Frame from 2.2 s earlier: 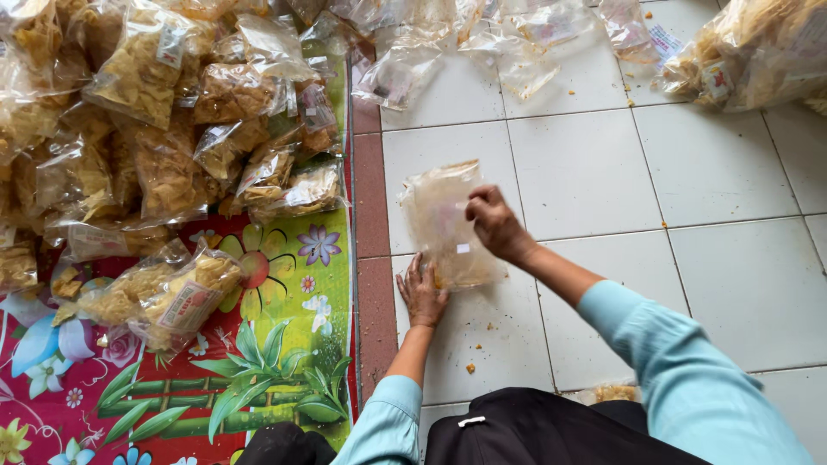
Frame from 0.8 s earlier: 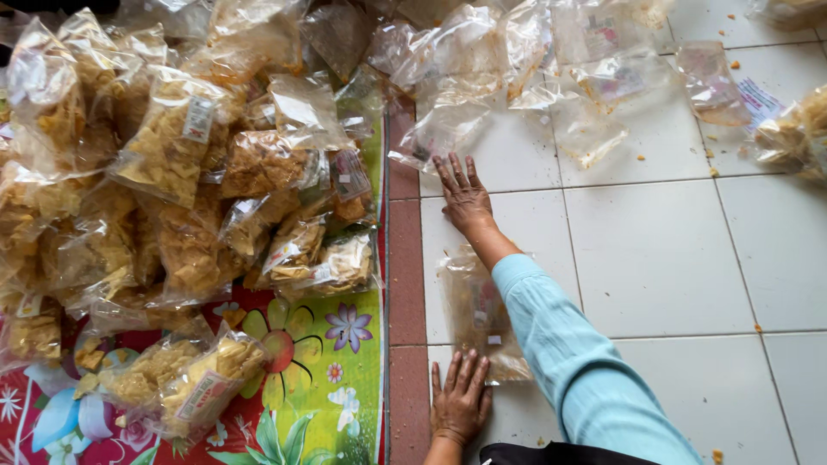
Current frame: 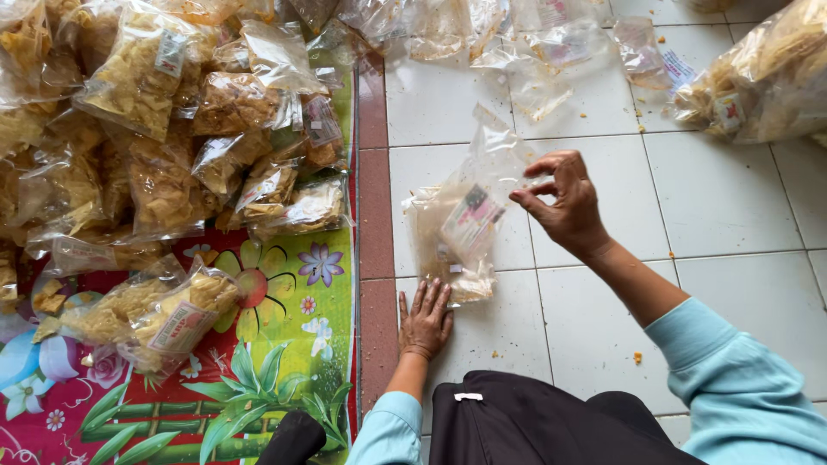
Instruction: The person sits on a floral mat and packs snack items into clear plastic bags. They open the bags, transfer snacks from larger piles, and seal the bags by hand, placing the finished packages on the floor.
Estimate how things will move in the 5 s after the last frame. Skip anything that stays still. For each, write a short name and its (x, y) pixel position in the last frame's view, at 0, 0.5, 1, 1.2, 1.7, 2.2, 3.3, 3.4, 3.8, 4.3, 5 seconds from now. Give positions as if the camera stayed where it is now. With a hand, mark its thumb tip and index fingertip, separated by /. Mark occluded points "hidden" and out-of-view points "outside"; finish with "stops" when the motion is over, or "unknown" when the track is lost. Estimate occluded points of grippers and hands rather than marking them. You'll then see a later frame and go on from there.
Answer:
stack of empty clear plastic bags: (448, 248) (448, 248) (448, 248) (445, 242) (453, 225) (454, 229) (449, 260) (449, 258) (445, 258) (438, 258) (429, 286)
clear plastic bag with pink and black label: (478, 200) (469, 248) (574, 275) stops
left hand: (451, 315)/(449, 285) (449, 311)/(446, 283) (448, 315)/(444, 285) (445, 312)/(442, 283) (430, 272)/(435, 264) (444, 288)/(437, 267) (441, 278)/(424, 265) (443, 280)/(429, 265) (442, 280)/(434, 275) (438, 276)/(427, 274) (433, 286)/(421, 286)
right hand: (512, 193)/(530, 169) (492, 202)/(486, 196) (514, 283)/(506, 256) (474, 315)/(451, 284) (471, 291)/(464, 261) (471, 270)/(469, 266) (466, 298)/(459, 282) (463, 291)/(460, 281) (461, 294)/(454, 274) (457, 288)/(452, 268) (437, 304)/(442, 290)

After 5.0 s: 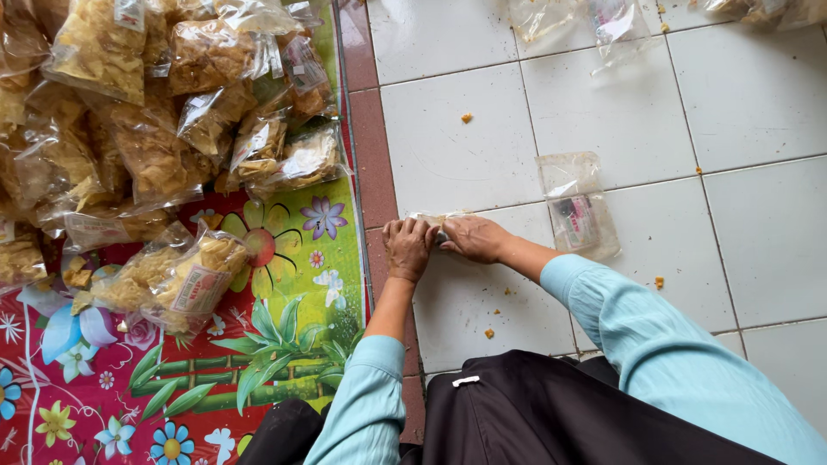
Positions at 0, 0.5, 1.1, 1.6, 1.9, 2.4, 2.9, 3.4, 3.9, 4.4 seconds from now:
stack of empty clear plastic bags: (434, 229) (437, 231) (453, 227) (549, 197) (684, 192) (609, 217) (602, 206) (533, 221) (567, 208) (594, 205)
clear plastic bag with pink and black label: (576, 208) (576, 208) (576, 208) (576, 208) (597, 210) (550, 180) (508, 215) (485, 228) (498, 225) (536, 187)
left hand: (439, 229)/(427, 229) (434, 218)/(405, 210) (464, 221)/(457, 215) (550, 204)/(528, 189) (572, 261)/(541, 244) (477, 208)/(481, 205) (446, 228)/(444, 224) (435, 255)/(427, 252) (451, 210)/(424, 196) (503, 191)/(476, 150)
right hand: (445, 246)/(450, 232) (445, 258)/(453, 220) (461, 249)/(470, 223) (553, 222)/(561, 182) (664, 216)/(692, 192) (607, 245)/(618, 214) (599, 234)/(613, 201) (550, 243)/(548, 210) (570, 236)/(580, 201) (595, 233)/(608, 197)

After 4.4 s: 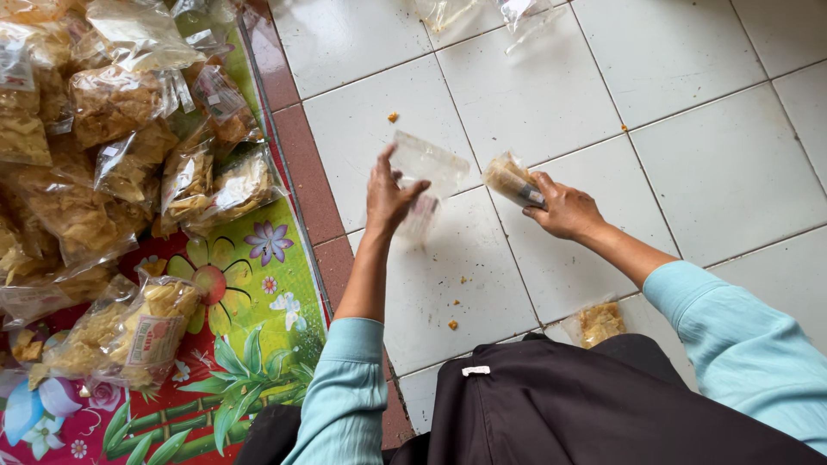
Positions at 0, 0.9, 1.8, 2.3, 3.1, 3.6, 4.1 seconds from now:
stack of empty clear plastic bags: (517, 185) (486, 192) (453, 228) (440, 232) (459, 219) (454, 220) (453, 202)
clear plastic bag with pink and black label: (424, 185) (390, 208) (352, 222) (369, 214) (403, 197) (408, 208) (429, 206)
left hand: (429, 186)/(395, 150) (447, 205)/(409, 183) (401, 235)/(383, 211) (393, 216)/(390, 216) (443, 215)/(445, 213) (432, 207)/(433, 208) (457, 214)/(456, 217)
right hand: (526, 211)/(533, 173) (496, 220)/(499, 175) (458, 246)/(459, 203) (448, 249)/(444, 210) (462, 236)/(468, 205) (472, 249)/(464, 204) (473, 249)/(469, 180)

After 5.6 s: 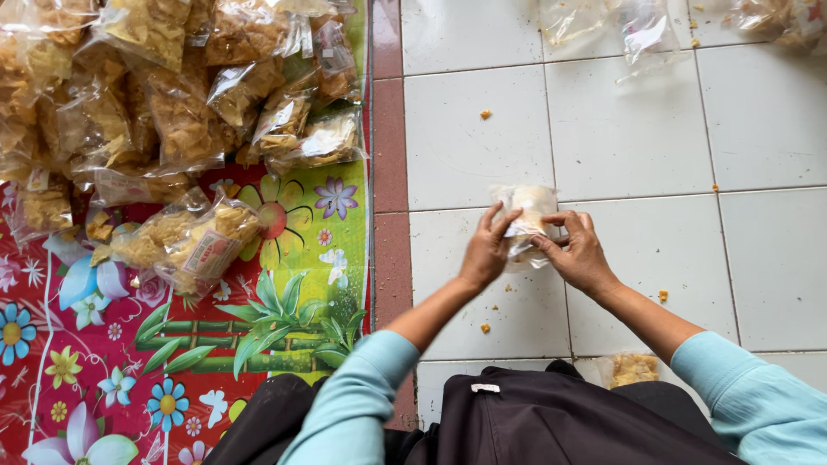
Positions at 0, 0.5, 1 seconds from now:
stack of empty clear plastic bags: (526, 225) (184, 257) hidden
clear plastic bag with pink and black label: (523, 225) (182, 254) hidden
left hand: (513, 234)/(524, 210) (188, 302)/(175, 276) (221, 384)/(209, 372)
right hand: (536, 239)/(546, 221) (550, 252)/(554, 241) (565, 255)/(567, 246)

